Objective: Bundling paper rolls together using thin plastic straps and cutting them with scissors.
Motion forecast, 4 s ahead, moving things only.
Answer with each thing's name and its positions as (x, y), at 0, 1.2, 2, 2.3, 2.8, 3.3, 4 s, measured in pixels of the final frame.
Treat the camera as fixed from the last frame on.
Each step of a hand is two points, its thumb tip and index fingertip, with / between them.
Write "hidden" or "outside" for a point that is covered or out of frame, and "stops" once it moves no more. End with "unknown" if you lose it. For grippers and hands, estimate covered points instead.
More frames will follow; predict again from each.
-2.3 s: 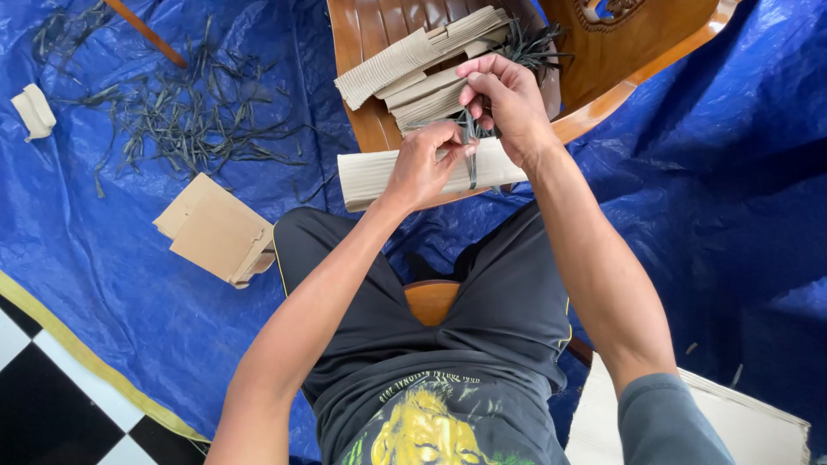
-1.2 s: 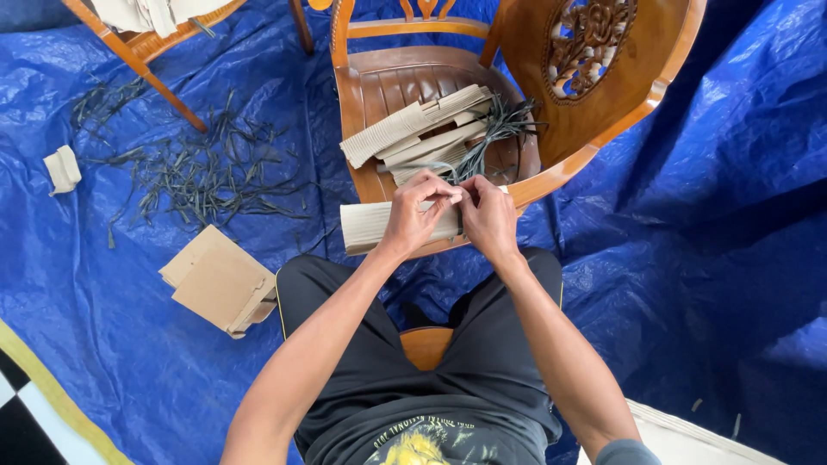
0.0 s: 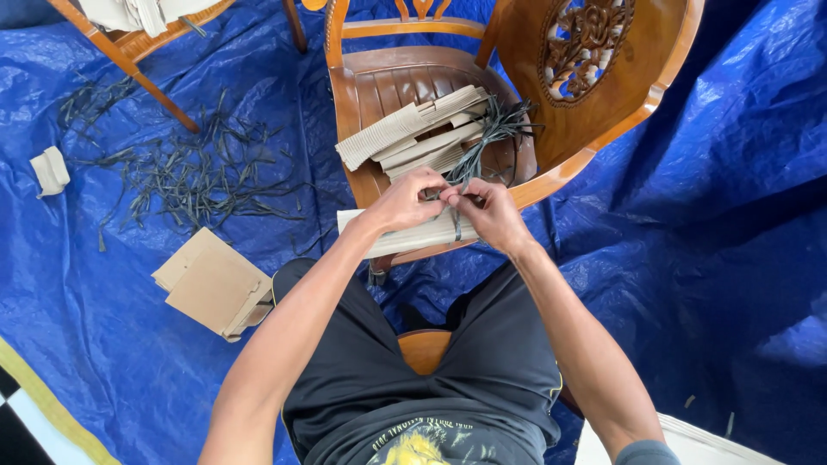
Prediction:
thin dark plastic strap: (455, 211) (440, 208) (454, 206) (448, 200) (442, 189) (442, 193) (443, 196)
left hand: (444, 205)/(449, 193) (447, 187)/(442, 200) (450, 191)/(454, 197) (441, 175)/(441, 178) (434, 153)/(429, 154) (433, 156)/(430, 156) (447, 226)/(440, 212)

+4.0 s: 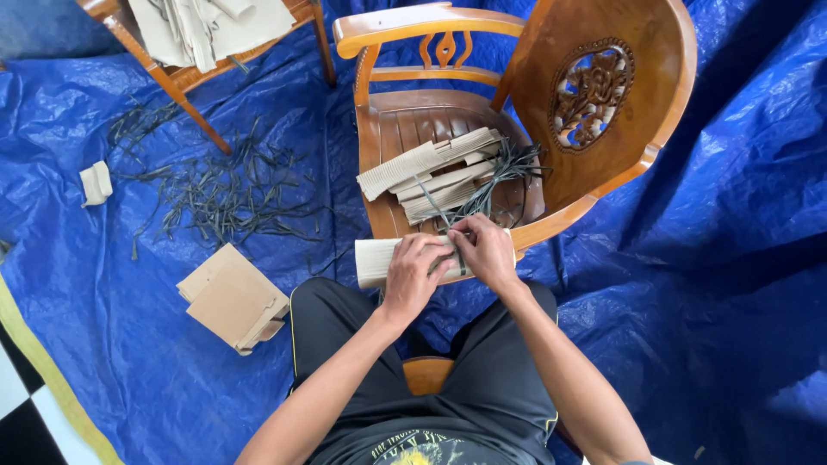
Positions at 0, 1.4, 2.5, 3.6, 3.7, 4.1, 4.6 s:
thin dark plastic strap: (451, 236) (455, 251) (458, 258) stops
left hand: (452, 265)/(447, 251) (452, 237)/(443, 237) (454, 257)/(452, 241) (460, 253)/(454, 234) (460, 251)/(454, 236) (456, 249)/(444, 230) (455, 246)/(453, 239)
right hand: (451, 233)/(456, 231) (454, 244)/(455, 247) (459, 249)/(461, 252) (463, 247)/(461, 246) (462, 247)/(462, 246) (463, 247)/(466, 239) (463, 245)/(470, 239)

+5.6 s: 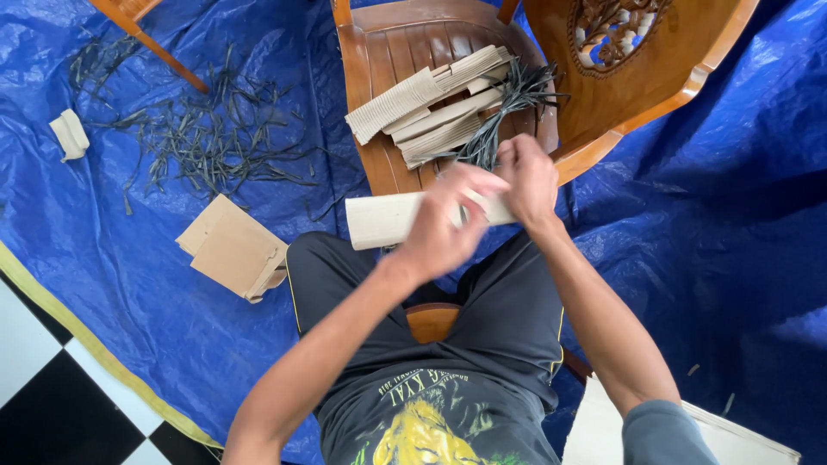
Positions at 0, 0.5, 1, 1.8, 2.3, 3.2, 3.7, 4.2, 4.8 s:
thin dark plastic strap: hidden hidden hidden hidden hidden (468, 163) (477, 212) (485, 237) (432, 244)
bunch of dark plastic straps: (507, 107) (507, 107) (492, 115) (462, 85) (491, 89) (508, 111) (484, 158) stops
left hand: (480, 205)/(500, 189) (557, 207)/(556, 223) (460, 169)/(449, 152) (483, 73)/(478, 74) (495, 111)/(492, 107) (447, 175)/(438, 180) (419, 194)/(416, 199) (406, 202)/(399, 181) (424, 236)/(409, 189)
right hand: (504, 146)/(508, 152) (496, 157)/(500, 166) (496, 145)/(503, 156) (492, 138)/(499, 137) (470, 126)/(469, 130) (531, 75)/(515, 93) (513, 87)/(507, 75) (477, 238)/(454, 243) (427, 258)/(419, 255)

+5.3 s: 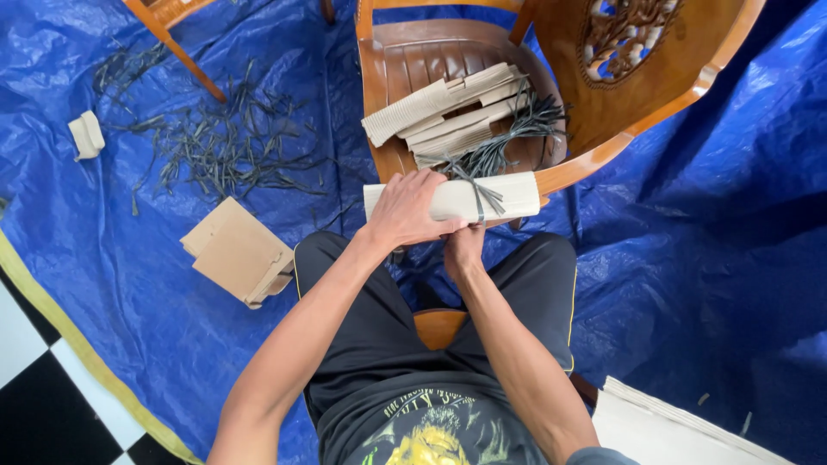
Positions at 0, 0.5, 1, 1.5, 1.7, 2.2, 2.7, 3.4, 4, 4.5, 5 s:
thin dark plastic strap: (463, 229) (446, 228) (447, 229) (453, 229) (457, 219) (454, 191) (449, 197) (448, 200) (446, 208) (444, 201) (443, 193)
left hand: (453, 224)/(442, 181) (446, 178)/(445, 178) (439, 162)/(439, 171) (450, 170)/(442, 170) (450, 171)/(442, 170) (446, 175)/(448, 174) (450, 186)/(445, 184) (441, 182)/(436, 179) (445, 201)/(441, 198) (440, 192)/(434, 190) (442, 213)/(434, 212)
right hand: (449, 210)/(451, 198) (448, 201)/(448, 199) (445, 228)/(444, 237) (459, 237)/(453, 244) (457, 216)/(458, 225) (453, 174)/(466, 175) (455, 170)/(453, 172) (453, 193)/(447, 188) (448, 201)/(447, 195) (444, 205)/(448, 201) (447, 198)/(452, 200)

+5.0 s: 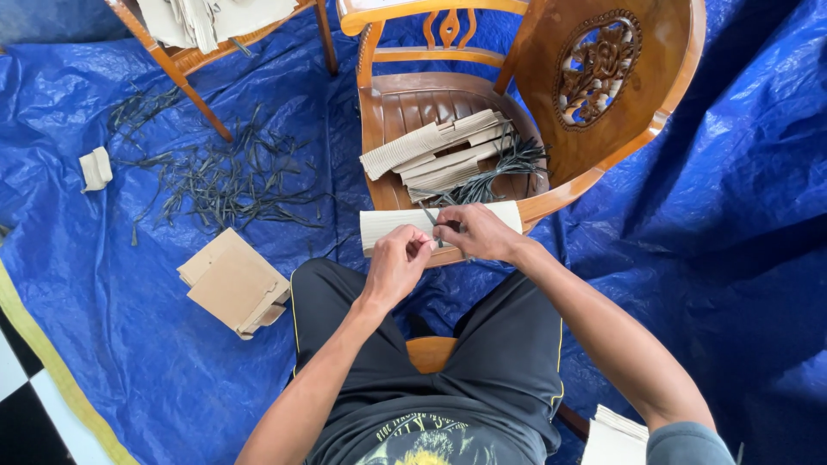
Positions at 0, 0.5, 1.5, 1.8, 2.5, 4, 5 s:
left hand: (433, 245)/(426, 245) (442, 244)/(430, 224) (445, 238)/(432, 234) (442, 230)/(425, 231) (438, 248)/(431, 247) (433, 225)/(431, 222) (433, 220)/(428, 218)
right hand: (437, 232)/(443, 234) (439, 236)/(445, 235) (456, 239)/(446, 227) (452, 217)/(450, 211) (448, 200)/(454, 198) (445, 200)/(451, 197) (441, 216)/(439, 211)

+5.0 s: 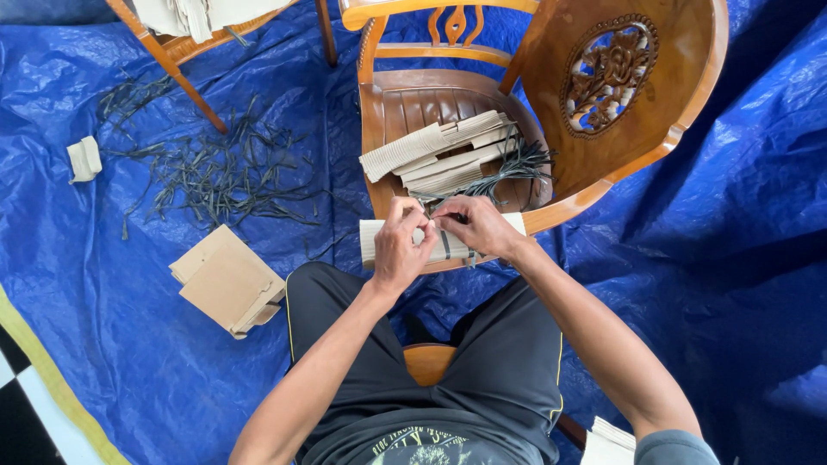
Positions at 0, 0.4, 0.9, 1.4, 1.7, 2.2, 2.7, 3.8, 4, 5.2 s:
left hand: (431, 227)/(426, 225) (432, 217)/(426, 216) (438, 232)/(435, 229) (439, 231)/(435, 212) (440, 230)/(434, 209) (443, 231)/(434, 208) (444, 230)/(432, 206) (443, 229)/(429, 200) (444, 232)/(431, 202) (440, 224)/(422, 201)
right hand: (439, 222)/(436, 216) (438, 225)/(436, 220) (441, 220)/(443, 221) (444, 230)/(442, 232) (446, 232)/(445, 233) (445, 228)/(446, 233) (447, 225)/(447, 227) (447, 224)/(446, 226) (447, 225)/(447, 228) (447, 228)/(447, 220)

